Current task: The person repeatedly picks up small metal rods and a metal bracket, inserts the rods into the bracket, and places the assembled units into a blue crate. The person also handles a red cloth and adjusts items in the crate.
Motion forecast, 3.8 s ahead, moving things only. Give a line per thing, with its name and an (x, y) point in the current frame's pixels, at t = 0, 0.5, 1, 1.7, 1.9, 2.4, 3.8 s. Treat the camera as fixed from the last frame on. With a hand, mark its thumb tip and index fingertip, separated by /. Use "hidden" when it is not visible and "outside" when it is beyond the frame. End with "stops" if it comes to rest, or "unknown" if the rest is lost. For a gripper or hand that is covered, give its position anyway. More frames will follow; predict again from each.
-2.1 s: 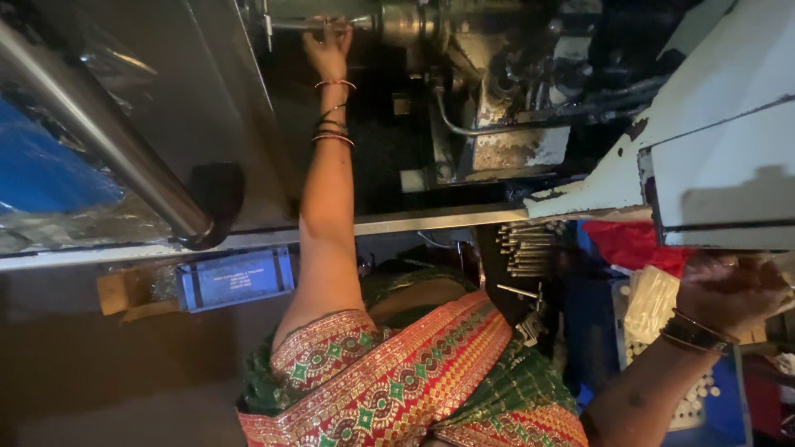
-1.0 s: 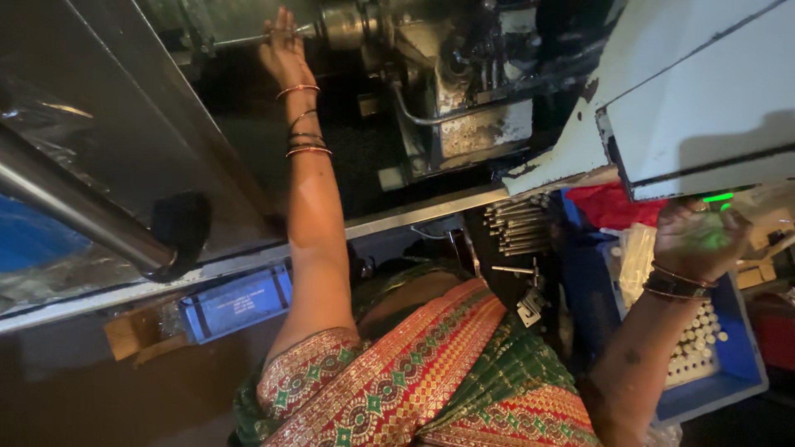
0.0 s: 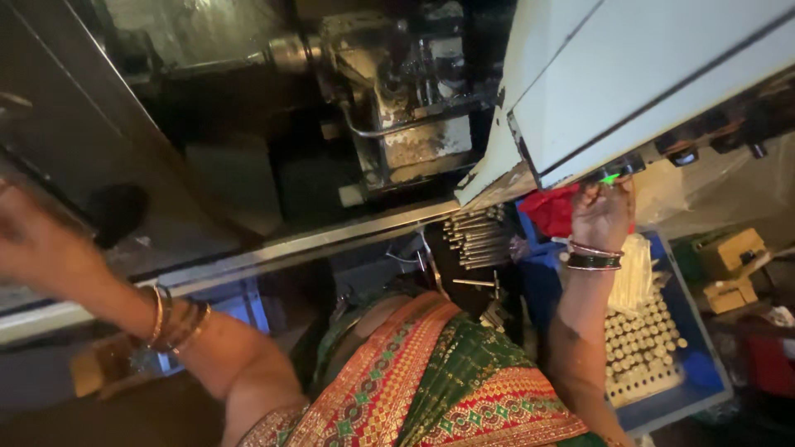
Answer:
sliding machine door with blue window: (56, 161) (49, 108) (81, 1) (242, 145) stops
slim steel rod: (475, 283) (475, 283) (460, 272) (441, 257) (436, 252) (443, 258) (435, 299)
left hand: (19, 200)/(17, 181) (98, 90)/(46, 100) (347, 88)/(315, 59) (412, 221)/(425, 195) (409, 239)/(416, 223) (410, 237)/(413, 231) (410, 289)/(413, 289)
right hand: (613, 181)/(615, 170) (470, 257)/(471, 257) (438, 275)/(445, 257) (430, 243)/(430, 234) (423, 243)/(426, 236) (447, 249)/(458, 241) (426, 302)/(437, 293)

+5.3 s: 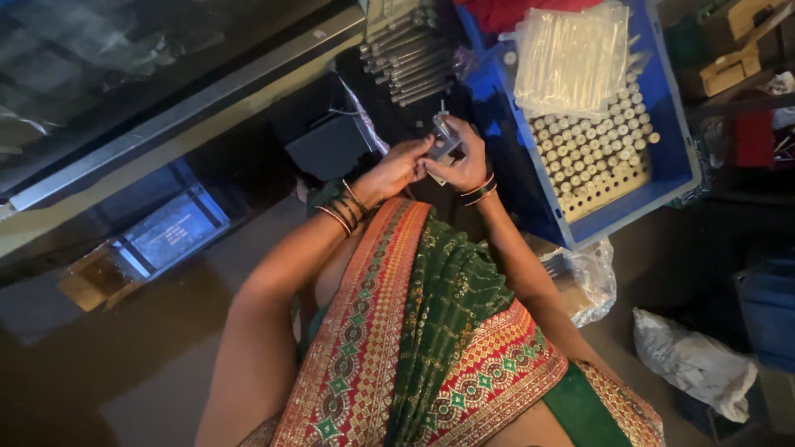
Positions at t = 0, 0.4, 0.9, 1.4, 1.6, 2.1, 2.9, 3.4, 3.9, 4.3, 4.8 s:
slim steel rod: (443, 130) (453, 122) (439, 136) (446, 118) (441, 129) (424, 129) (433, 151) (451, 133) (469, 115) (449, 116) (445, 140)
square slotted metal gauge: (435, 170) (435, 170) (435, 170) (435, 170) (435, 170) (435, 170) (435, 160) (435, 156) (437, 148) (434, 142) (429, 143)
U-shaped metal gauge: (445, 145) (431, 155) (431, 155) (431, 155) (431, 155) (431, 155) hidden hidden hidden hidden hidden
small dark notched metal gauge: hidden (385, 134) (389, 160) (416, 131) (415, 134) (413, 143) (423, 145) (402, 153) hidden hidden hidden
left hand: (425, 135)/(436, 147) (377, 107)/(380, 127) (390, 128)/(396, 140) (406, 118)/(414, 129) (407, 116)/(418, 129) (407, 122)/(419, 131) (423, 127)/(430, 142) (401, 113)/(399, 137) (425, 135)/(424, 149) (426, 138)/(436, 146) (424, 136)/(431, 148)
right hand: (427, 161)/(443, 122) (435, 144)/(447, 134) (423, 148)/(433, 133) (443, 138)/(446, 116) (448, 139)/(447, 122) (436, 139)/(436, 129) (429, 161)/(436, 163) (436, 169)/(442, 161) (449, 144)/(456, 136) (435, 159)/(447, 112) (420, 157)/(434, 125)

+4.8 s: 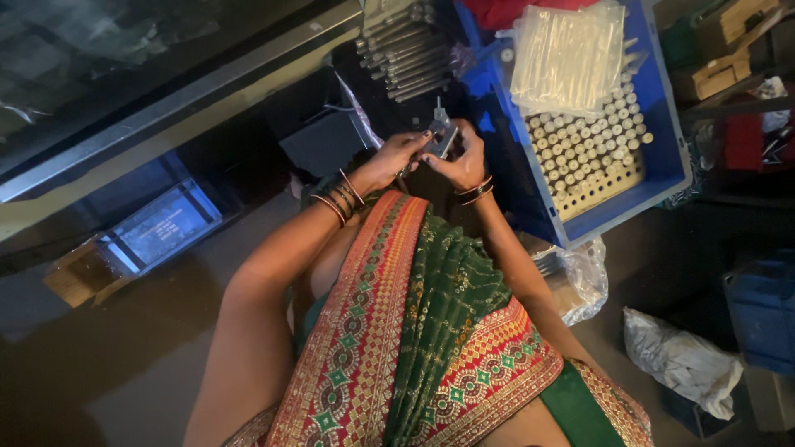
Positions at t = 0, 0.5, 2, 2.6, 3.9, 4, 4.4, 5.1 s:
slim steel rod: (450, 142) (487, 128) (472, 107) (456, 128) (455, 151) (449, 158) (498, 170) (624, 163)
square slotted metal gauge: (437, 143) (430, 155) (435, 132) (445, 131) (411, 166) (413, 165) (420, 162) (434, 156)
left hand: (428, 136)/(434, 149) (412, 120)/(421, 129) (424, 137)/(426, 143) (433, 136)/(440, 144) (420, 158)/(413, 162) (423, 161)/(418, 161) (461, 172)/(469, 166) (525, 204)/(571, 181)
right hand: (424, 158)/(439, 126) (450, 133)/(465, 141) (474, 128)/(477, 105) (433, 150)/(448, 123) (455, 165)/(457, 150) (453, 170)/(454, 156) (487, 169)/(493, 165) (637, 161)/(642, 161)

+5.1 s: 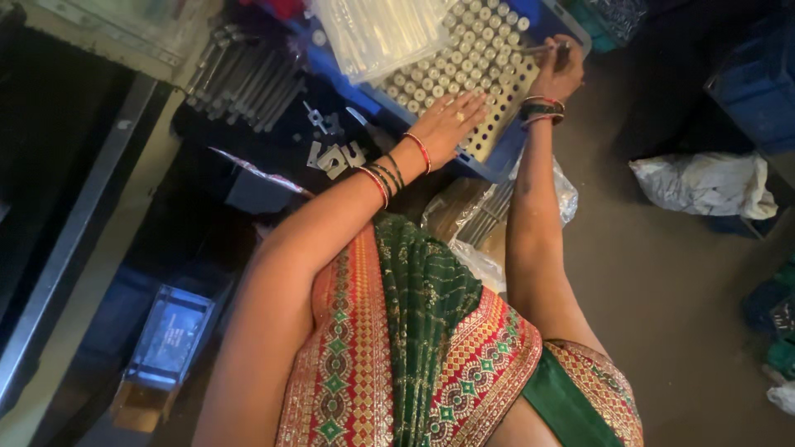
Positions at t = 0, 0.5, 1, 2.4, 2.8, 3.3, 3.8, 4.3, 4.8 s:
cross-shaped metal tool: (316, 118) (316, 118) (316, 118) (326, 97) (333, 94) (333, 95) (315, 111) stops
left hand: (454, 150)/(486, 106) (445, 153)/(458, 104) (319, 136)/(304, 101) (323, 162)/(312, 130) (324, 165)/(311, 132) (328, 164)/(315, 131) (325, 162)/(311, 133) (310, 146)/(296, 139) (325, 148)/(300, 149)
right hand: (552, 40)/(557, 38) (539, 28)/(544, 36) (373, 115)/(371, 112) (337, 113)/(332, 107) (333, 119)/(325, 109) (330, 101)/(336, 83) (320, 91)/(307, 74) (320, 84)/(307, 78) (324, 149)/(312, 139)

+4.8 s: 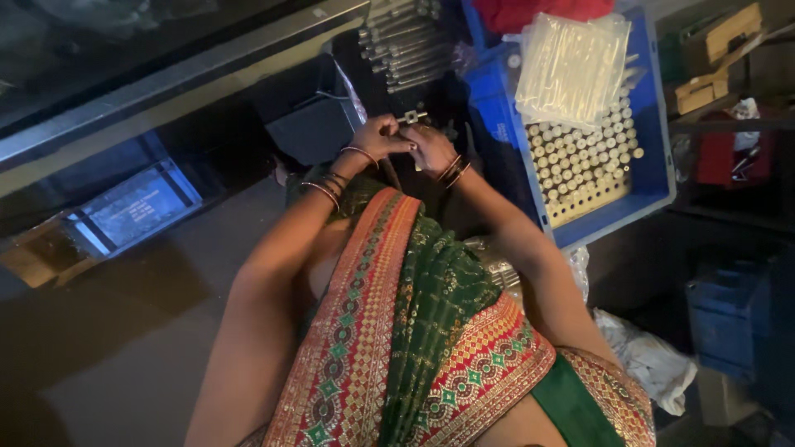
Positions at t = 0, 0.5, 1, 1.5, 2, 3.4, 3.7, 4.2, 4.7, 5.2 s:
red cloth: (540, 12) (540, 12) (540, 12) (540, 12) (540, 12) (429, 98) (430, 88) (424, 86) (437, 98) (571, 11)
left hand: (410, 147)/(388, 136) (380, 103)/(360, 116) (369, 98)/(384, 119) (367, 97)/(384, 117) (391, 90)/(394, 85) (414, 92)/(457, 111) (408, 77)/(411, 59) (425, 82)/(439, 71) (438, 80)/(460, 71) (418, 35)/(436, 0)
right hand: (408, 147)/(405, 133) (446, 134)/(446, 123) (415, 92)/(418, 95) (409, 119)/(409, 117) (423, 141)/(415, 125) (438, 84)/(438, 85) (452, 77)/(433, 71) (427, 83)/(423, 78) (454, 80)/(459, 72) (571, 21)/(583, 1)

